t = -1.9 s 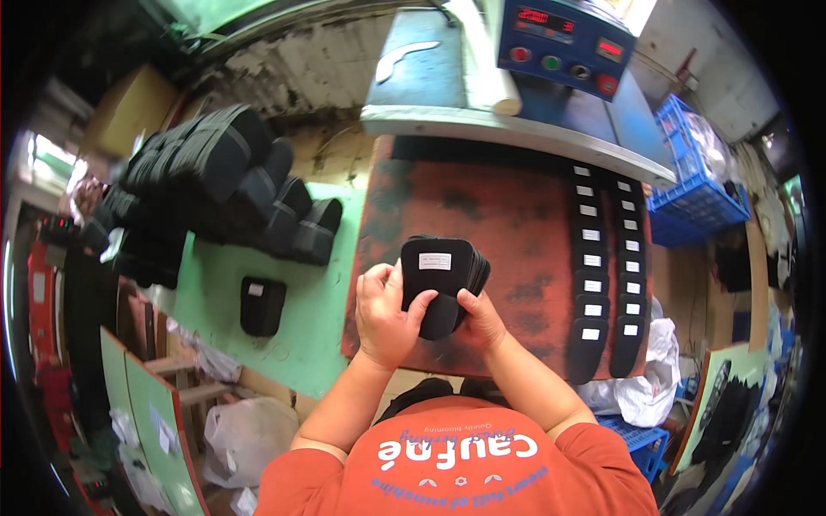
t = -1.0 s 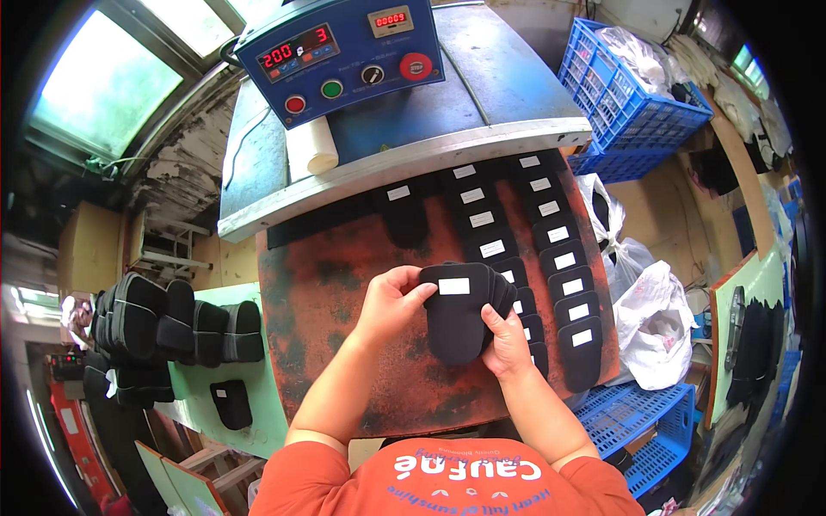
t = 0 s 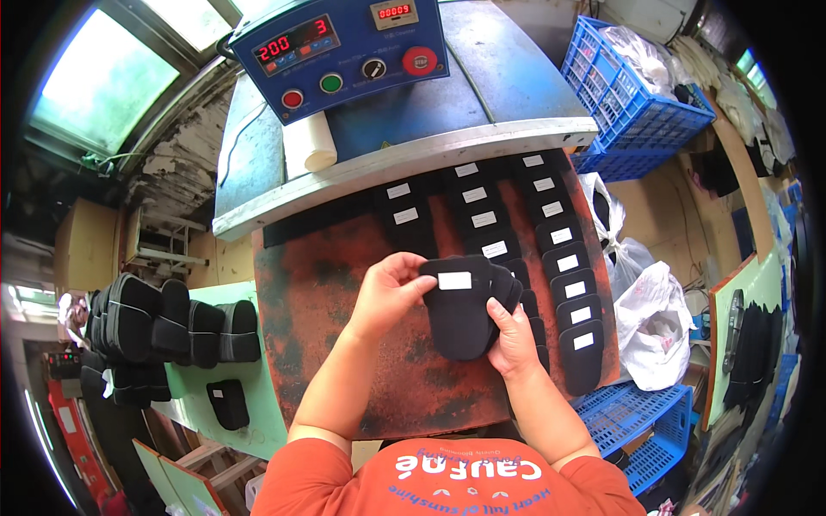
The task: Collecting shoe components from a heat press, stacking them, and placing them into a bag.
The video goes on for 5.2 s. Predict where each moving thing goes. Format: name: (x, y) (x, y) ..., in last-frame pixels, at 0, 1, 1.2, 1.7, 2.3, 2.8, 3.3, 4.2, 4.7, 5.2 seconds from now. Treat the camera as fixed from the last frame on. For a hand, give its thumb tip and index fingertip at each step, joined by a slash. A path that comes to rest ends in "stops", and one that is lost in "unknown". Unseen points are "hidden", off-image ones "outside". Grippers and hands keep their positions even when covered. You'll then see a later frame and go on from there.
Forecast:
stack of black shoe pieces: (465, 304) (466, 328) (467, 331) (497, 332) (505, 339) (500, 375) (490, 392) (518, 412) (519, 404) (476, 386)
left hand: (428, 275)/(424, 263) (432, 303)/(428, 305) (428, 303)/(423, 303) (393, 272)/(387, 276) (411, 301)/(403, 294) (441, 343)/(438, 344) (456, 364)/(453, 351) (421, 340)/(418, 345) (439, 380)/(434, 372) (453, 397)/(447, 386)
right hand: (490, 300)/(488, 279) (478, 332)/(482, 300) (478, 337)/(484, 304) (522, 332)/(511, 305) (534, 334)/(517, 313) (514, 391)/(498, 329) (505, 396)/(484, 366) (527, 420)/(509, 384) (524, 406)/(506, 384) (476, 397)/(468, 366)

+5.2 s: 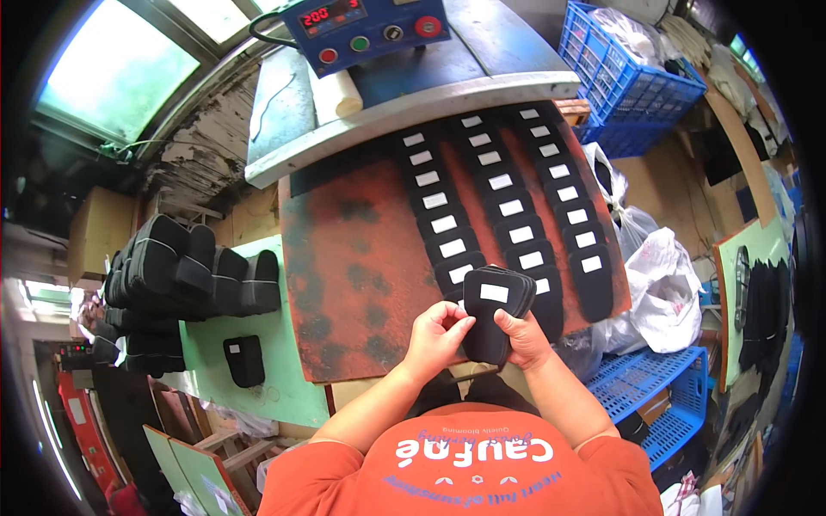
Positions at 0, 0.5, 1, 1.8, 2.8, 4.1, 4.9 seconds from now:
stack of black shoe pieces: (493, 310) (444, 240) (414, 236) (433, 243) hidden hidden hidden
stack of black shoe pieces: hidden hidden hidden hidden (237, 355) (448, 312) (458, 310)
left hand: (471, 324)/(465, 314) (364, 192)/(361, 197) (391, 214)/(389, 215) (360, 210)/(358, 212) (258, 320)/(246, 317) (369, 264)/(371, 265) (374, 275)/(367, 272)
right hand: (494, 313)/(484, 289) (440, 232)/(436, 218) (417, 223)/(412, 217) (426, 235)/(418, 228) (405, 331)/(403, 302) (480, 301)/(432, 288) (471, 318)/(448, 294)

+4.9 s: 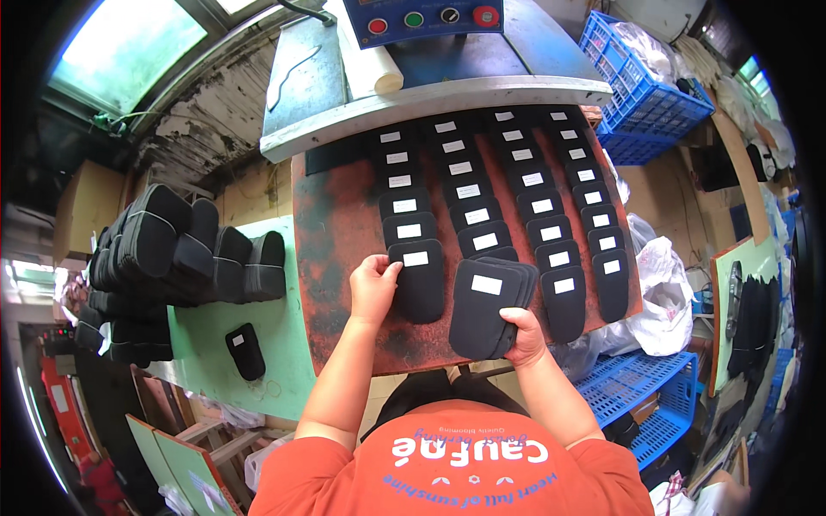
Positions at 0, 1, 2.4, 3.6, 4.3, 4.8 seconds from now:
stack of black shoe pieces: (489, 306) (510, 318) (395, 246) hidden hidden hidden
stack of black shoe pieces: (245, 351) (245, 351) (245, 351) (256, 349) (361, 319) (401, 282)
left hand: (396, 265)/(388, 261) (413, 324)/(406, 312) (329, 190)/(320, 188) (255, 348)/(244, 354) (339, 310)/(330, 303) (323, 233)/(314, 228)
right hand: (503, 314)/(478, 290) (514, 326)/(491, 307) (388, 241)/(382, 239) (363, 355)/(354, 344) (366, 322)/(352, 306) (410, 288)/(398, 270)

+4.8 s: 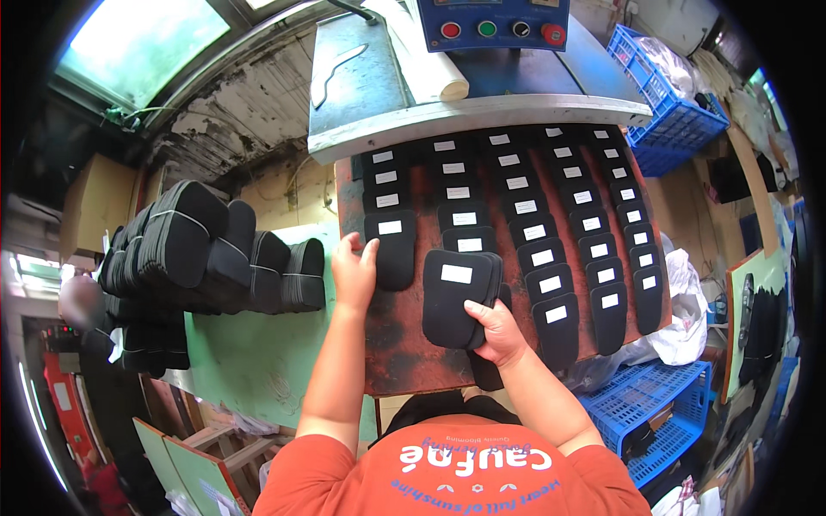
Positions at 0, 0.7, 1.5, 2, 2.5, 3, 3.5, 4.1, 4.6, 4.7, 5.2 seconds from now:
stack of black shoe pieces: (460, 298) (458, 315) (462, 351) hidden hidden hidden hidden hidden hidden hidden hidden
red heat press tray: (497, 252) (497, 252) (497, 252) (496, 236) (490, 191) (484, 143) hidden hidden hidden hidden hidden
large pile of bundled black pieces: (200, 255) (200, 255) (200, 255) (200, 255) (200, 255) (200, 255) (200, 255) (200, 255) (192, 256) (192, 257) (178, 330)
left hand: (367, 243)/(356, 237) (404, 291)/(401, 277) (404, 328)/(391, 310) (395, 336)/(381, 322) (371, 354)/(356, 341) (301, 380)/(288, 371) (304, 398)/(295, 395) (174, 318)/(183, 312) (183, 292)/(187, 283) (185, 293)/(190, 285) (196, 354)/(203, 344)
right hand: (467, 303)/(453, 284) (482, 297)/(444, 296) (466, 351)/(453, 337) (527, 370)/(516, 383) (519, 288)/(513, 291) (509, 174)/(504, 179) (514, 154)/(507, 160) (388, 225)/(390, 228) (334, 230)/(335, 231) (338, 228)/(340, 230) (340, 275)/(344, 273)

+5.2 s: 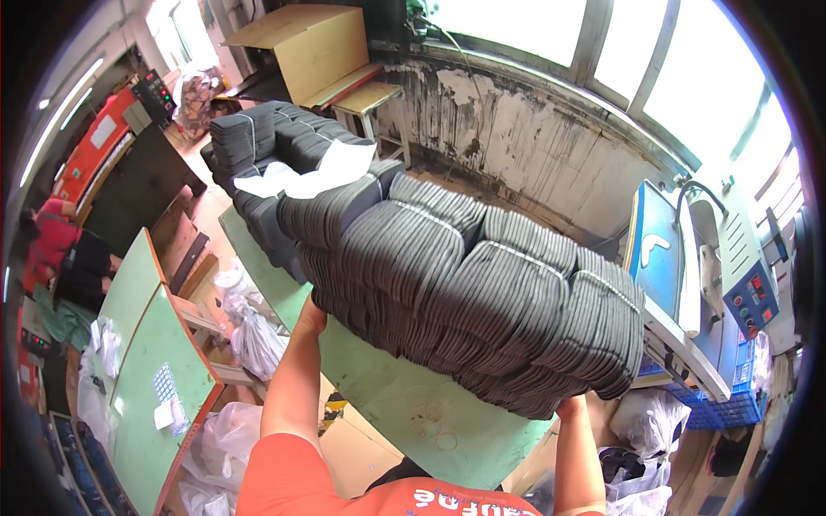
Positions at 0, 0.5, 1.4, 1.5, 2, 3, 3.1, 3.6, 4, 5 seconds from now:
red heat press tray: hidden hidden hidden hidden (650, 369) (618, 411) stops
large pile of bundled black pieces: (458, 290) (453, 310) (478, 334) stops
thick stack of labeled black shoe pieces: hidden hidden hidden hidden hidden (627, 492) (621, 499) (609, 447) (629, 442) (637, 431)
left hand: (332, 281)/(337, 276) (295, 301)/(299, 288) (379, 473)/(376, 476) (411, 477)/(403, 478) (603, 451)/(597, 443) (628, 492)/(634, 477) (630, 493)/(636, 482) (633, 366)/(625, 362) (601, 309)/(593, 292) (633, 388)/(630, 364)
right hand: (561, 363)/(549, 358) (536, 370)/(523, 365) (664, 373)/(655, 357) (661, 376)/(654, 361) (635, 432)/(616, 420) (610, 515)/(626, 511) (620, 508)/(625, 496) (603, 456)/(619, 451) (637, 452)/(643, 422) (623, 466)/(641, 437)

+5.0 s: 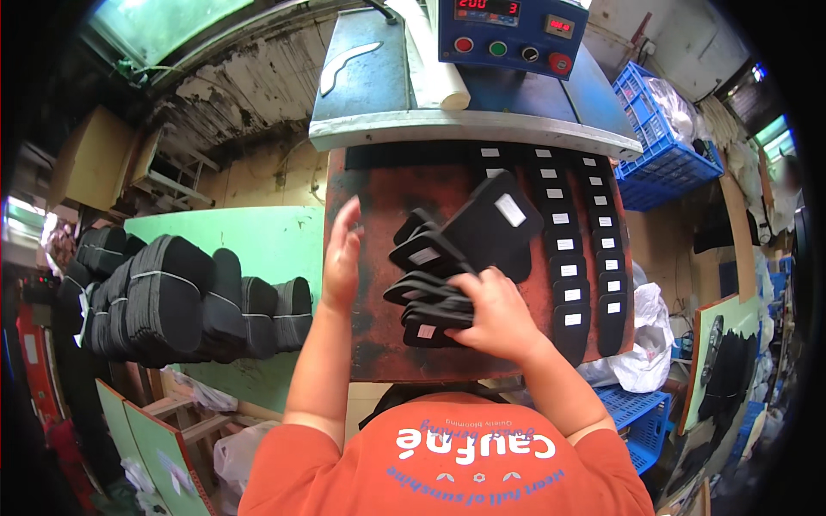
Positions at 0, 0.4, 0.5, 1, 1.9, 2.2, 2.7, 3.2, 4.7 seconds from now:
thick stack of labeled black shoe pieces: (441, 281) (428, 300) (425, 297) (442, 319) (443, 305) (456, 303) (445, 329) (401, 394) (545, 353)
left hand: (379, 240)/(379, 212) (315, 287)/(344, 230) (379, 309)/(372, 249) (367, 284)/(395, 273) (421, 319)/(422, 260) (455, 316)/(444, 260) (285, 381)/(279, 379) (340, 366)/(349, 365) (487, 412)/(492, 405)
right hand: (456, 332)/(453, 286) (451, 343)/(431, 303) (452, 344)/(429, 302) (477, 367)/(477, 305) (457, 347)/(455, 276) (465, 330)/(462, 265) (474, 352)/(439, 304) (433, 413)/(380, 376) (547, 356)/(556, 366)

